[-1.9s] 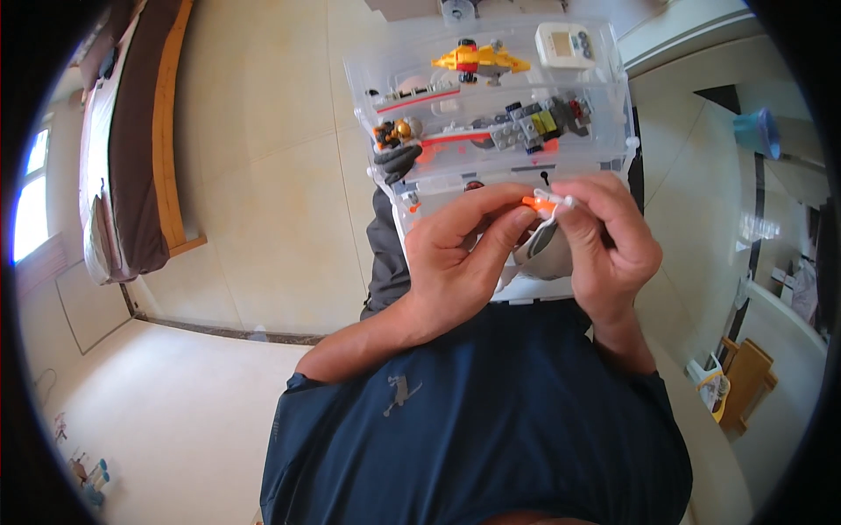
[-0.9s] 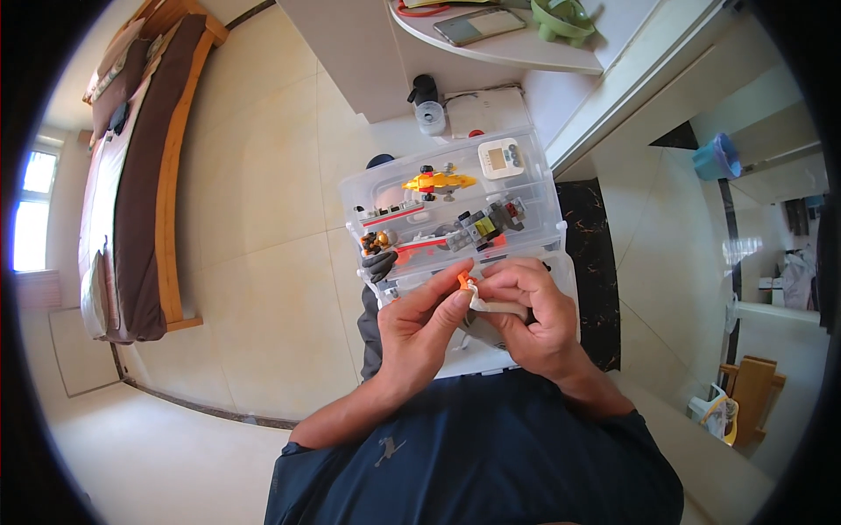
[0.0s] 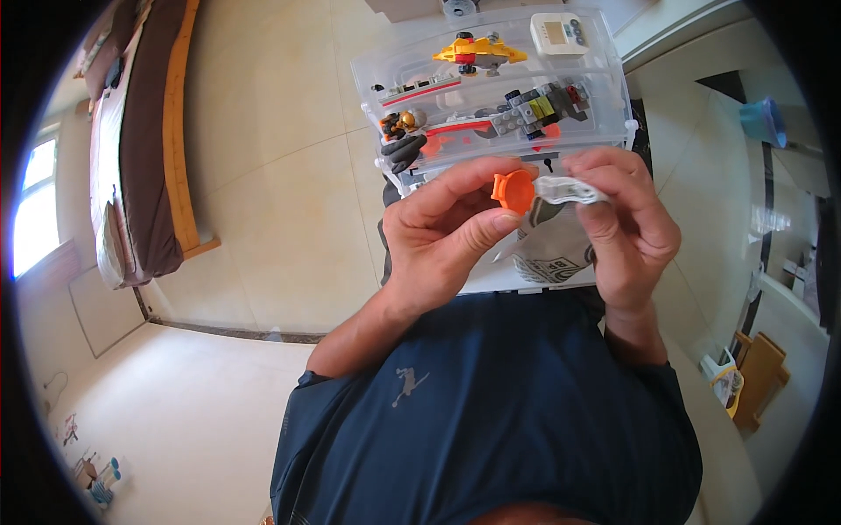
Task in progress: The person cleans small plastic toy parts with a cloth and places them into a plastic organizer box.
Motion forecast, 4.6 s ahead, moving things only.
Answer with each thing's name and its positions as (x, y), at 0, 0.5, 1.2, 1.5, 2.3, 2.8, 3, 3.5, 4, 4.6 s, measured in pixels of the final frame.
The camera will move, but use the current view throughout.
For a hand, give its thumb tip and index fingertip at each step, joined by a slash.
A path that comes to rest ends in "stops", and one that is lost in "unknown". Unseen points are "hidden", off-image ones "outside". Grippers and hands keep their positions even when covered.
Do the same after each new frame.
orange toy head piece: (514, 192) (501, 180) (504, 203) (493, 218) (505, 201) (441, 186) (440, 187) (439, 205) (418, 194) (439, 204)
white printed cloth: (555, 234) (534, 236) (540, 210) (522, 277) (524, 258) (490, 231) (497, 182) (498, 188) (485, 196) (486, 252)
left hand: (510, 221)/(508, 156) (508, 213)/(502, 166) (513, 228)/(508, 194) (510, 239)/(491, 190) (508, 230)/(499, 183) (427, 211)/(431, 155) (422, 195)/(431, 159) (433, 199)/(435, 166) (407, 203)/(414, 166) (432, 205)/(428, 167)
right hand: (577, 200)/(586, 170) (522, 206)/(518, 172) (538, 227)/(525, 205) (507, 229)/(503, 207) (516, 218)/(513, 198) (488, 208)/(492, 195) (488, 210)/(491, 196) (481, 218)/(486, 199) (473, 219)/(482, 204) (475, 231)/(475, 211)

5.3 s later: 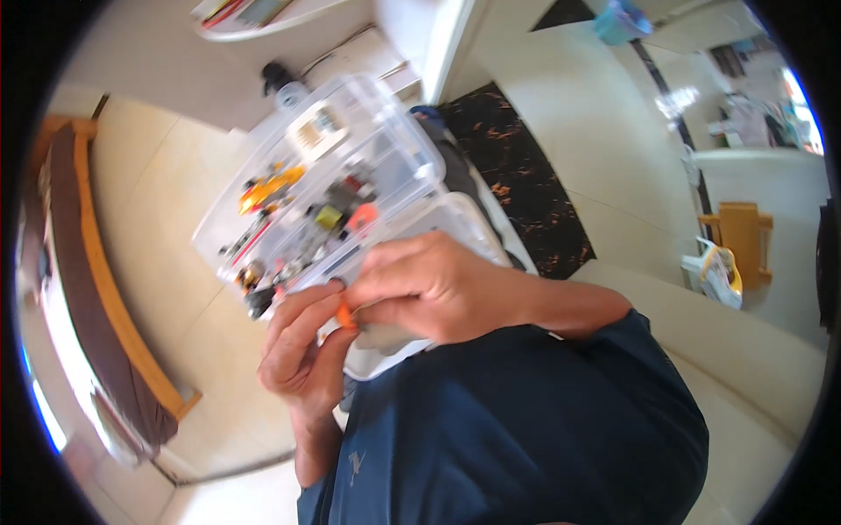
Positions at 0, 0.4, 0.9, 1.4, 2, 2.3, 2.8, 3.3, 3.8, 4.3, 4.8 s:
orange toy head piece: (344, 314) (392, 282) (412, 283) (392, 266) (408, 267) (391, 317) (385, 275) stops
white printed cloth: (381, 344) (405, 330) (419, 331) (399, 331) (385, 333) (477, 380) (498, 366) (500, 362) (483, 365) (466, 360) (418, 349)
black round rubber toy part: (259, 302) (259, 302) (259, 302) (259, 302) (259, 302) (259, 302) (259, 302) (259, 302) (269, 292) (309, 319) (358, 295)
left hand: (354, 323)/(335, 298) (367, 313)/(348, 285) (377, 321)/(357, 290) (356, 305)/(352, 276) (359, 322)/(354, 281) (337, 370)/(328, 320) (371, 307)/(342, 291) (284, 300)/(251, 293) (288, 302)/(256, 289) (330, 336)/(302, 308) (343, 293)/(344, 266)
right hand: (370, 320)/(351, 308) (382, 315)/(360, 305) (393, 304)/(377, 301) (389, 297)/(358, 298) (399, 301)/(369, 302) (502, 331)/(469, 342) (532, 332)/(500, 343) (533, 328)/(503, 340) (514, 332)/(482, 338) (478, 343)/(459, 336) (409, 351)/(405, 322)

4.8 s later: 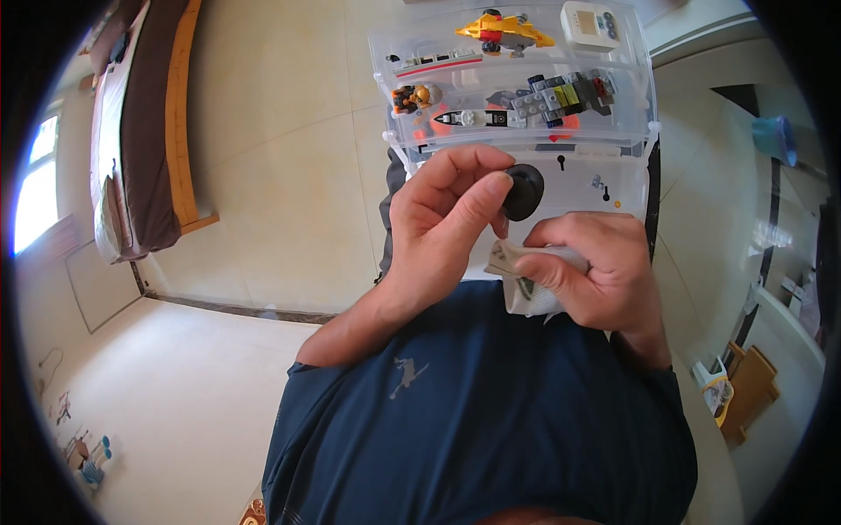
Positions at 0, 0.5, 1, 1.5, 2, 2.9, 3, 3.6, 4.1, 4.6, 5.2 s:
white printed cloth: (532, 278) (552, 257) (551, 286) hidden hidden hidden hidden (626, 167) (619, 166) (630, 169) (623, 166)
black round rubber toy part: (520, 192) (544, 190) (590, 207) (675, 139) (693, 100) (706, 108) (702, 118) (690, 154) hidden hidden hidden
clear plastic organizer box: (518, 139) (518, 139) (518, 139) (518, 139) (518, 139) (587, 109) (595, 113) (582, 112) (577, 111) (599, 109) (593, 107)
left hand: (496, 182)/(504, 159) (514, 189)/(522, 157) (546, 201)/(560, 168) (570, 243)/(570, 187) (616, 177)/(625, 166) (636, 166)/(640, 161) (642, 168)/(645, 165) (632, 164)/(634, 163) (623, 164)/(625, 163) (637, 168)/(638, 167) (627, 162)/(626, 164)
right hand: (521, 275)/(538, 246) (513, 256)/(516, 240) (567, 248)/(582, 174) (643, 162)/(665, 127) (665, 115)/(678, 91) (669, 112)/(683, 91) (667, 120)/(681, 102) (679, 154)/(676, 140) (816, 295)/(814, 292) (689, 172)/(688, 171) (669, 150)/(660, 150)

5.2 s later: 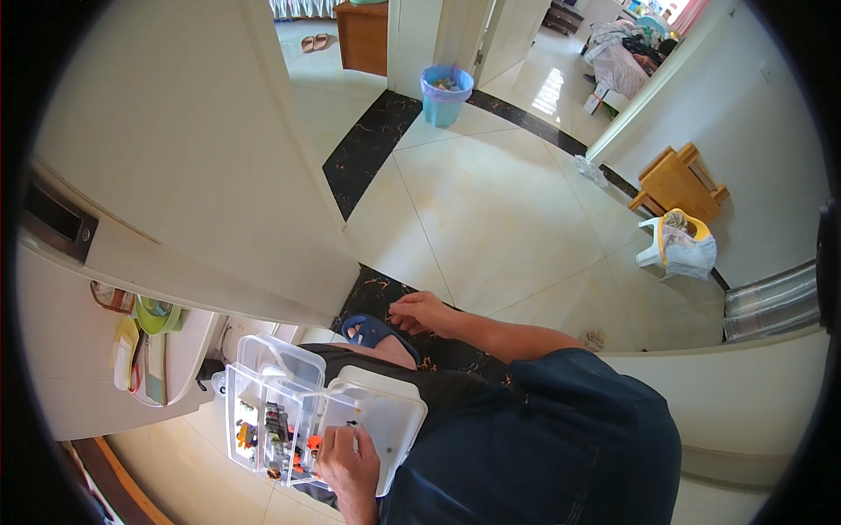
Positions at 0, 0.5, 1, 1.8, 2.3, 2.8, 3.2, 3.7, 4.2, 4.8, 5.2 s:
white printed cloth: (354, 443) (352, 442) (353, 450) (355, 464) (381, 384) (380, 378) (358, 416) (356, 417) (363, 416) stops
gold and black toy figure: (273, 471) (273, 471) (273, 471) (273, 471) (273, 471) (273, 471) (273, 471) (273, 471) (274, 463) (275, 453) (271, 466)
grey and green brick vehicle: (275, 428) (275, 428) (275, 428) (275, 428) (275, 428) (275, 428) (275, 428) (282, 405) stops
left hand: (357, 430)/(355, 438) (356, 430)/(352, 436) (356, 438)/(353, 450) (333, 455)/(320, 433) (333, 470)/(322, 473) (322, 478)/(310, 483) (299, 472)/(282, 477) (290, 428)/(270, 425) (283, 435)/(262, 431) (277, 472)/(262, 467) (278, 483)/(261, 489)
right hand: (392, 309)/(392, 315) (347, 407)/(330, 382) (352, 407)/(338, 390) (392, 471)/(349, 459) (377, 346)/(361, 335) (370, 341)/(350, 336) (331, 386)/(316, 380) (338, 398)/(320, 397) (345, 398)/(330, 396) stops

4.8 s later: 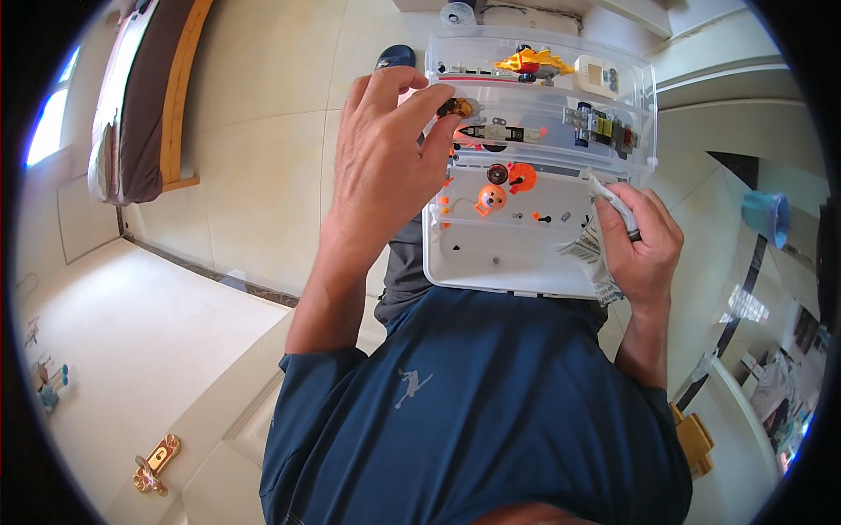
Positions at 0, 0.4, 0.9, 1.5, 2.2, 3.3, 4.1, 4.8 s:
white printed cloth: (599, 241) (602, 242) (572, 247) (563, 267) (545, 281) (666, 278) (642, 229) (647, 243)
gold and black toy figure: (456, 108) (475, 115) (561, 207) (541, 192) (463, 98) (463, 110) stops
left hand: (447, 121)/(448, 96) (473, 138)/(448, 110) (548, 218)/(561, 184) (529, 201)/(538, 172) (460, 103)/(460, 76) (434, 89)/(443, 76) (426, 86)/(432, 67) (426, 123)/(430, 95)
right hand: (605, 203)/(614, 188) (615, 210)/(623, 198) (569, 232)/(582, 193) (567, 237)/(569, 208) (558, 265)/(559, 246) (684, 234)/(682, 198) (658, 160)/(644, 145) (656, 178)/(659, 138)

